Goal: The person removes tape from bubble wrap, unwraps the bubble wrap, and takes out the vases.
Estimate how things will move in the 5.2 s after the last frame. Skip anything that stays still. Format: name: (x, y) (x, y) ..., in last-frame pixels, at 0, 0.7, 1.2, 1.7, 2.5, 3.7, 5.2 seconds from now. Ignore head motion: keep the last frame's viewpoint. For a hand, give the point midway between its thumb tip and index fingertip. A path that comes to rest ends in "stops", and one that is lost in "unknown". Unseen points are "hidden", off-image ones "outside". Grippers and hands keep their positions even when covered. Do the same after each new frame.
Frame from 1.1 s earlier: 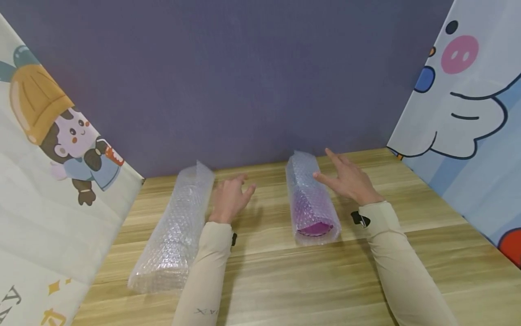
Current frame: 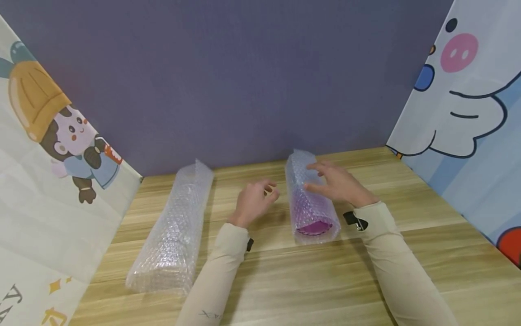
left hand: (280, 189) (293, 191) (296, 195) (299, 203) stops
right hand: (308, 175) (304, 183) (307, 185) (307, 186) (310, 185) (312, 183) (322, 177)

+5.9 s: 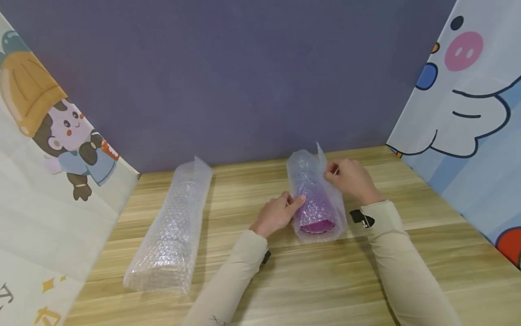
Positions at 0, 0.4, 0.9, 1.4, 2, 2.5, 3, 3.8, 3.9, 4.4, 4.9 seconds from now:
clear bubble wrap sheet: (315, 196) (320, 196) (322, 195) (325, 195) (327, 195) (330, 196) (333, 197) (330, 198) stops
left hand: (302, 204) (302, 204) (302, 199) (303, 192) (306, 189) (310, 193) (310, 193) (310, 193) (310, 193) (314, 195) (324, 210)
right hand: (330, 175) (341, 174) (347, 175) (352, 176) (359, 178) (366, 179) (373, 171) (344, 185) (342, 188) (338, 197) (338, 196)

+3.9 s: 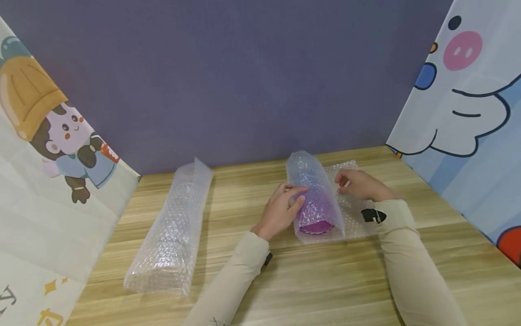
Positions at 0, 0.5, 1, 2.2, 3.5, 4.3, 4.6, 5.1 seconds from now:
clear bubble wrap sheet: (331, 199) (328, 199) (328, 199) (324, 197) (320, 197) (315, 199) (312, 199) (306, 200)
left hand: (310, 194) (313, 196) (324, 211) (312, 200) (286, 177) (268, 165) (265, 169) (262, 180)
right hand: (341, 189) (338, 198) (338, 197) (334, 197) (339, 202) stops

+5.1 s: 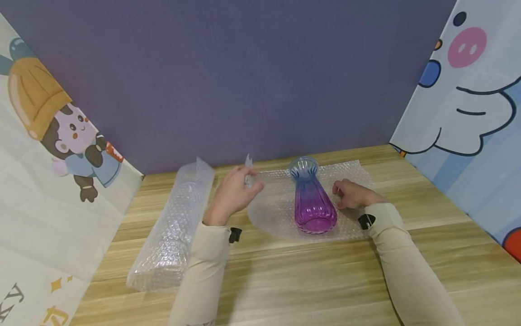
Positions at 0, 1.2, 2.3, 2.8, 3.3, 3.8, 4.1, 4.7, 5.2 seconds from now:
clear bubble wrap sheet: (308, 200) (297, 202) stops
left hand: (262, 179) (234, 190) (277, 202) (282, 211) (282, 213) unknown
right hand: (340, 202) (340, 202) (340, 202) (340, 202) (339, 198) (328, 186) (322, 186) (315, 191) (314, 192)

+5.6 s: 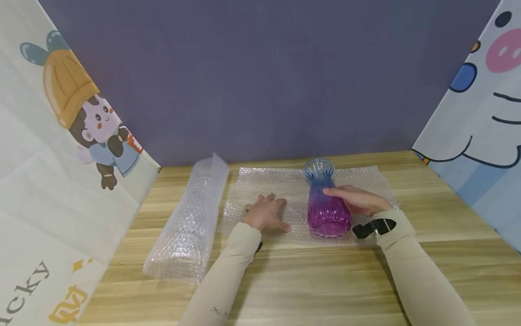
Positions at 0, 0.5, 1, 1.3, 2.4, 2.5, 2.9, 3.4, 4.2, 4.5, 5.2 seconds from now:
blue and purple glass vase: (326, 201) (327, 197) (335, 182) (338, 178) (349, 166) (350, 165) (351, 163) (353, 162) (354, 160) (355, 159) (357, 149)
right hand: (328, 194) (330, 190) (341, 177) (344, 175) (353, 162) (353, 162) (354, 161) (354, 163) (356, 164) (356, 163) (357, 150)

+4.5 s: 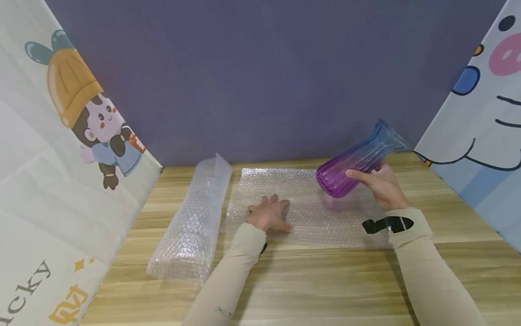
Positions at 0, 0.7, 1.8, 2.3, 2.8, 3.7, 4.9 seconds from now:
blue and purple glass vase: (359, 160) (360, 150) (370, 142) (374, 144) (377, 146) (373, 144) (361, 141)
right hand: (360, 164) (361, 151) (379, 142) (382, 143) (385, 144) (380, 145) (367, 142)

